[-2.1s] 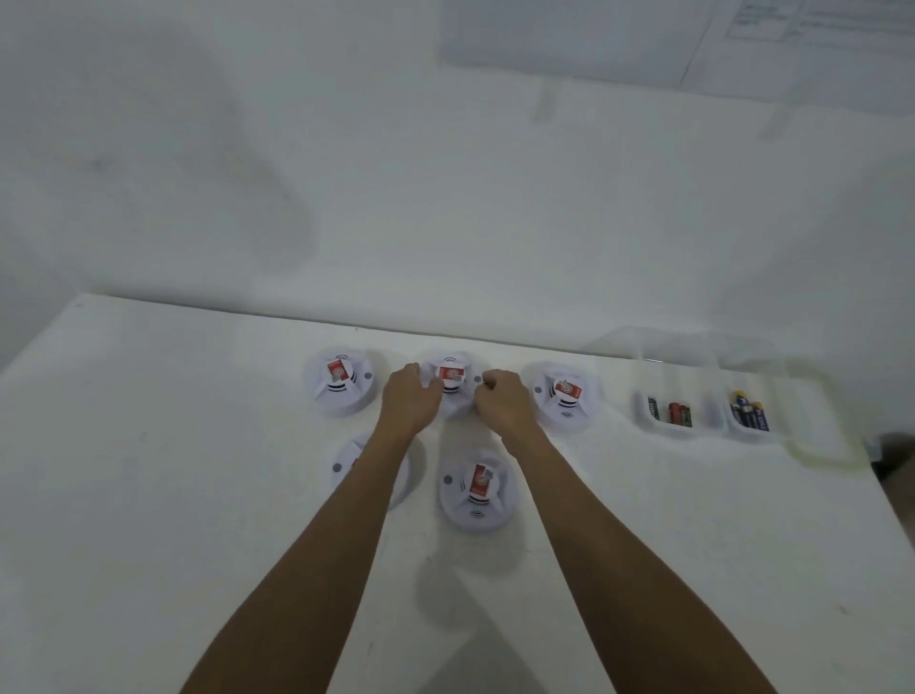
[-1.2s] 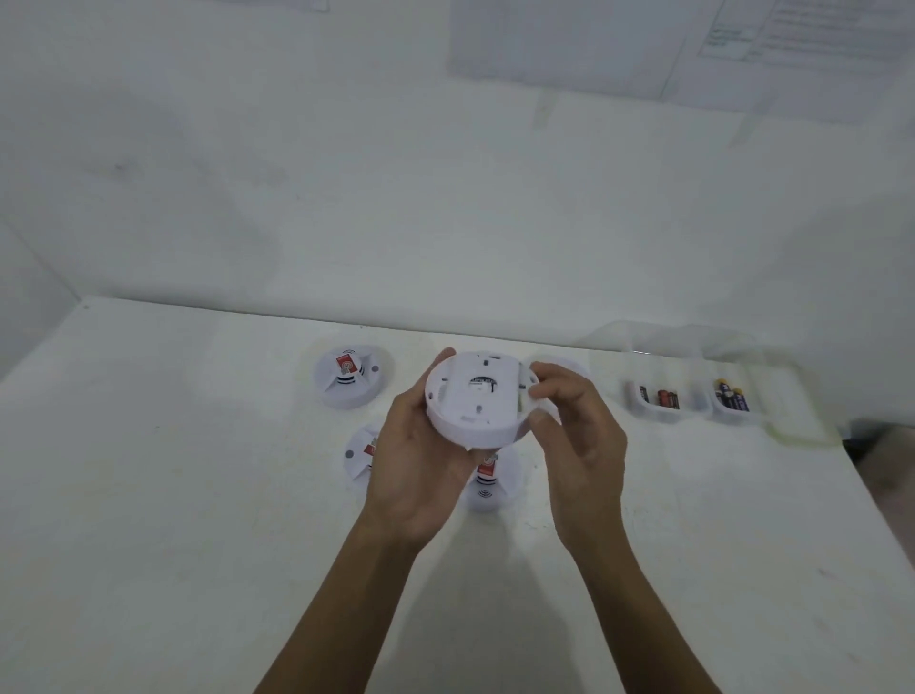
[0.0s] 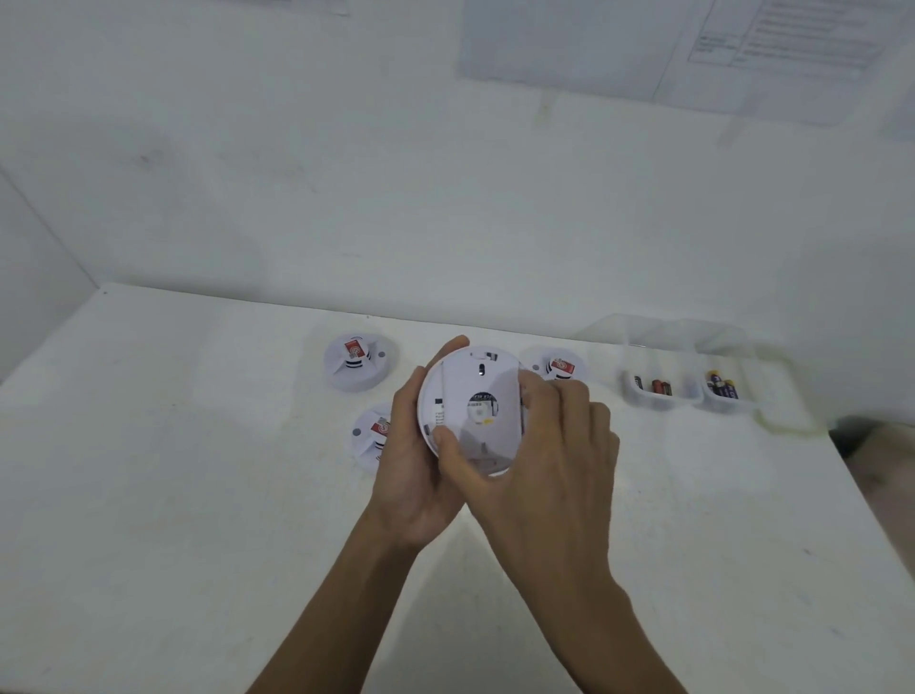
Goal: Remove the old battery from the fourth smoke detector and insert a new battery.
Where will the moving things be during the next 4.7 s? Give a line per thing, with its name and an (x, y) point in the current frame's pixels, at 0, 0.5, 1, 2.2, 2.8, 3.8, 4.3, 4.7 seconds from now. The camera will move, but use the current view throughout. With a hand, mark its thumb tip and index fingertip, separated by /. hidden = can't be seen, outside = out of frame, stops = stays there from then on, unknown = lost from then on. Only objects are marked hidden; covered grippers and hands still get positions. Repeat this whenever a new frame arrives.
white round smoke detector: (478, 409) (466, 410) (464, 400) (519, 410) (509, 413) (510, 405) stops
white battery cover plate: (482, 409) (473, 410) (537, 374) (600, 511) stops
black AA battery: hidden hidden (461, 383) (518, 392) (510, 393) (503, 391) (511, 396) (556, 387)
black AA battery: hidden hidden (462, 368) (519, 375) (508, 377) (512, 373) stops
left hand: (430, 375)/(470, 347) (425, 380)/(460, 353) (424, 369)/(468, 348) (489, 371)/(531, 358) (460, 383)/(517, 363) (463, 378)/(505, 353) stops
right hand: (438, 428)/(522, 380) (426, 428)/(494, 359) (525, 393)/(550, 329) (609, 412)/(611, 398) (529, 396)/(545, 381) (526, 381)/(540, 377) (530, 375)/(543, 378) (535, 373)/(552, 373)

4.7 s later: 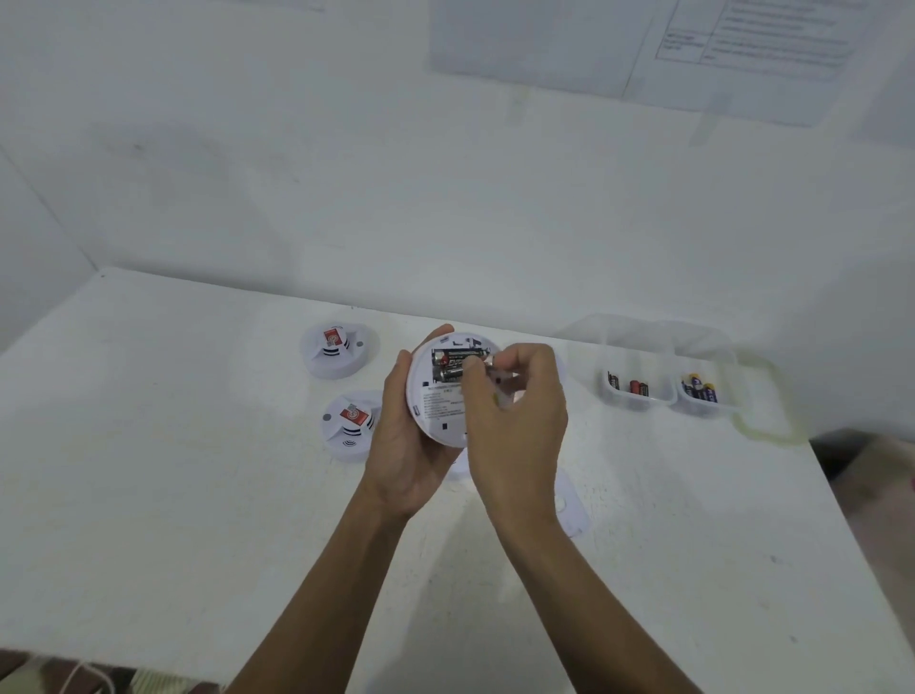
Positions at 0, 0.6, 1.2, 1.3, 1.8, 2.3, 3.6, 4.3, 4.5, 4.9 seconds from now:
white round smoke detector: (457, 389) (457, 392) (466, 418) (468, 420) (471, 408) (545, 405) (572, 401) (564, 405) (560, 403) (554, 405)
black AA battery: (495, 373) (494, 376) (518, 371) (522, 370) (543, 365) (721, 359) hidden hidden hidden hidden
black AA battery: (459, 356) (451, 356) (474, 381) (476, 383) (516, 356) (700, 360) hidden hidden hidden hidden
red AA battery: hidden hidden hidden hidden hidden (656, 389) (636, 387) (638, 342) hidden hidden
left hand: (413, 358)/(455, 337) (407, 358)/(472, 342) (418, 379)/(475, 356) (421, 379)/(477, 360) (430, 373)/(488, 360) (512, 368)/(561, 359) (529, 374)/(590, 366) (523, 379)/(578, 369) (521, 378)/(571, 365) (517, 380)/(565, 365)
right hand: (475, 359)/(491, 359) (477, 356)/(454, 350) (468, 377)/(442, 375) (469, 383)/(449, 376) (512, 382)/(501, 355) (703, 373)/(687, 362) (635, 384)/(641, 375) (636, 347)/(634, 350) (639, 356)/(635, 356) (610, 382)/(608, 372)

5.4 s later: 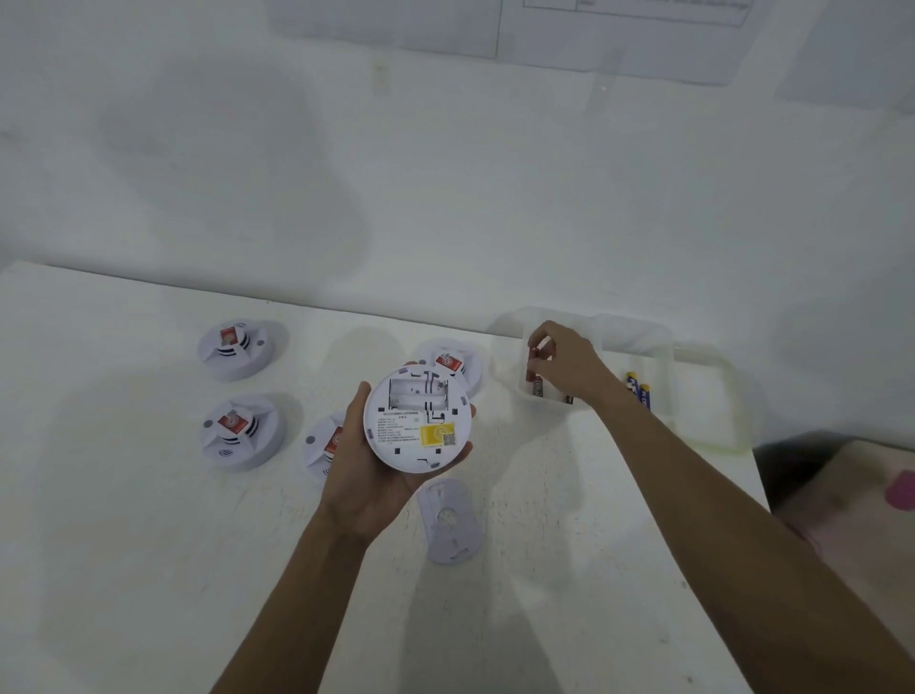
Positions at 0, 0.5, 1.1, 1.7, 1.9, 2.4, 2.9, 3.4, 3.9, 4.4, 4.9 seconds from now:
white round smoke detector: (417, 419) (386, 426) (291, 420) (240, 406) (236, 403) (216, 410) (220, 401) (221, 400) (214, 392) (208, 380) (214, 377)
red AA battery: (532, 363) (414, 372) (271, 383) (231, 367) (209, 355) (223, 378) (189, 350) (210, 366) (180, 348) (201, 345) (211, 341)
red AA battery: hidden (478, 372) (363, 348) (263, 328) (257, 333) (240, 344) (208, 310) (220, 327) (220, 331) (223, 340) (206, 357)
left hand: (374, 391)/(430, 375) (336, 391)/(402, 380) (241, 382)/(298, 366) (200, 363)/(248, 351) (198, 367)/(232, 345) (176, 368)/(219, 356) (194, 367)/(227, 343) (173, 355)/(232, 342) (174, 352)/(226, 332) (166, 345)/(221, 328) (163, 350)/(215, 329)
right hand: (536, 363)/(533, 352) (425, 375)/(417, 359) (274, 384)/(260, 376) (225, 374)/(214, 360) (223, 370)/(212, 359) (206, 371)/(202, 363) (173, 357)/(178, 341) (194, 360)/(193, 343) (211, 352)/(187, 337) (212, 340)/(229, 316) (203, 365)/(228, 353)

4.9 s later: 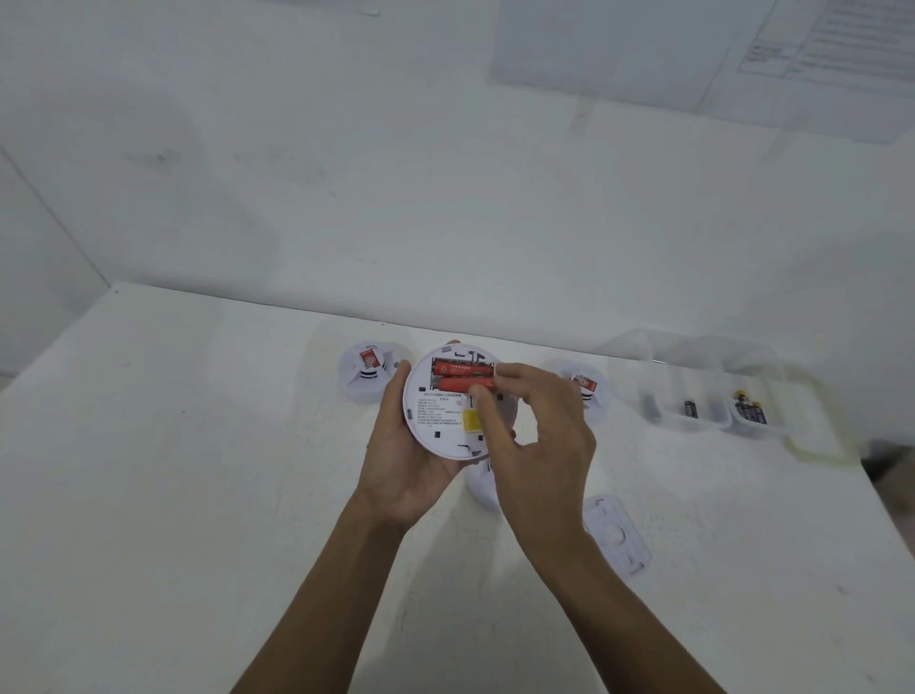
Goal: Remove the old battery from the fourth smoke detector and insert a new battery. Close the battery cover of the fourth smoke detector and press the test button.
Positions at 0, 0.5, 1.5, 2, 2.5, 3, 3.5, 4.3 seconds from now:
white round smoke detector: (459, 402) (451, 400) (461, 427) (466, 433) stops
white battery cover plate: (616, 535) (616, 535) (602, 514) (610, 509) (539, 443) (476, 434) stops
red AA battery: (462, 368) (453, 366) (465, 399) (469, 404) (469, 405) hidden hidden hidden
red AA battery: (463, 384) (452, 382) (465, 413) (467, 418) (467, 419) hidden hidden hidden
left hand: (406, 377)/(460, 356) (401, 373)/(464, 352) (431, 395)/(481, 386) (438, 401)/(484, 392) (428, 409)/(479, 391) (422, 408)/(467, 391) (420, 406)/(460, 392) (423, 405)/(465, 385)
right hand: (481, 392)/(497, 380) (478, 396)/(492, 380) (591, 523)/(616, 519) (603, 505)/(619, 515) (506, 438)/(544, 430) (443, 453)/(480, 413) (438, 452)/(474, 417) (434, 446)/(473, 425)

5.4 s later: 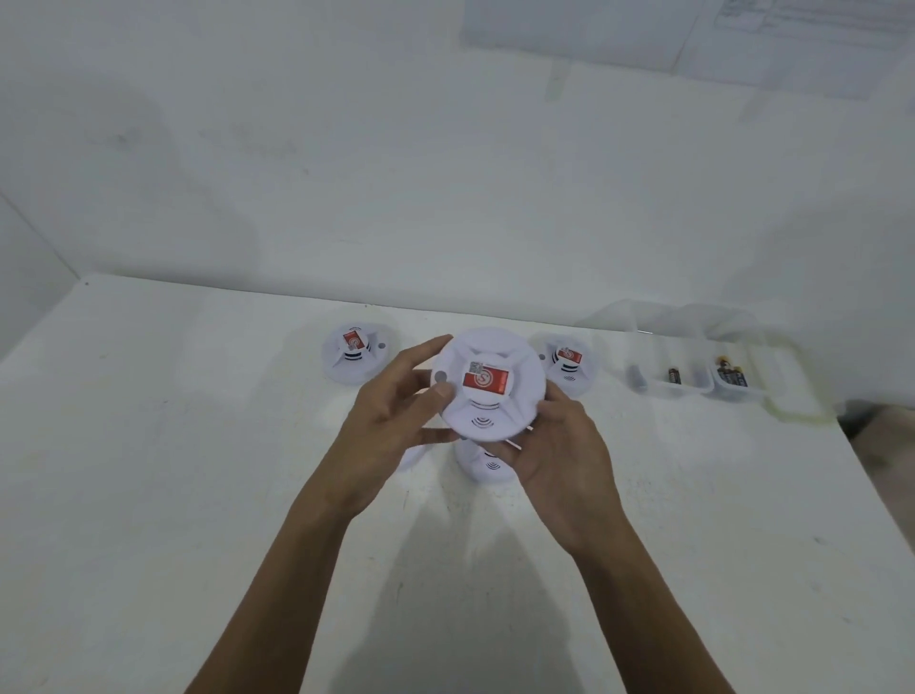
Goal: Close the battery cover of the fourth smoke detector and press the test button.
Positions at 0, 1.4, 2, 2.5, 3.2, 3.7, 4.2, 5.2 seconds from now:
left hand: (451, 380)/(456, 338) (434, 384)/(440, 348) (437, 385)/(440, 350) (443, 395)/(448, 352) (439, 399)/(448, 353) stops

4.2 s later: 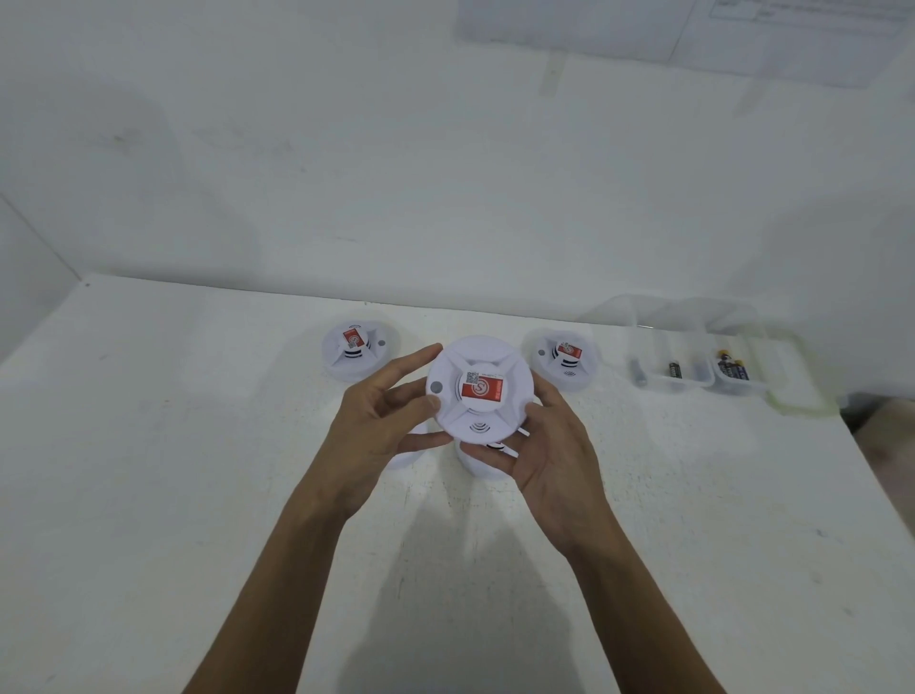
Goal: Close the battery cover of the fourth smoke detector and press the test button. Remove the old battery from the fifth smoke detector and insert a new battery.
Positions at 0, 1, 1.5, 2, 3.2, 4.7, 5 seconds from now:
white round smoke detector: (480, 389) (477, 391) (459, 365) (455, 337) (460, 347) stops
white round smoke detector: (355, 351) (355, 351) (355, 351) (355, 351) (355, 351) (522, 393) (584, 410)
left hand: (438, 396)/(443, 347) (436, 397)/(441, 352) (421, 366)/(420, 340) (423, 334)/(421, 324) (324, 332)/(326, 320) (483, 371)/(507, 344) (547, 368)/(577, 341)
right hand: (531, 404)/(509, 383) (520, 399)/(506, 380) (498, 378)/(491, 355) (491, 348)/(482, 338) (397, 340)/(399, 319) (575, 397)/(576, 378) (637, 414)/(632, 407)

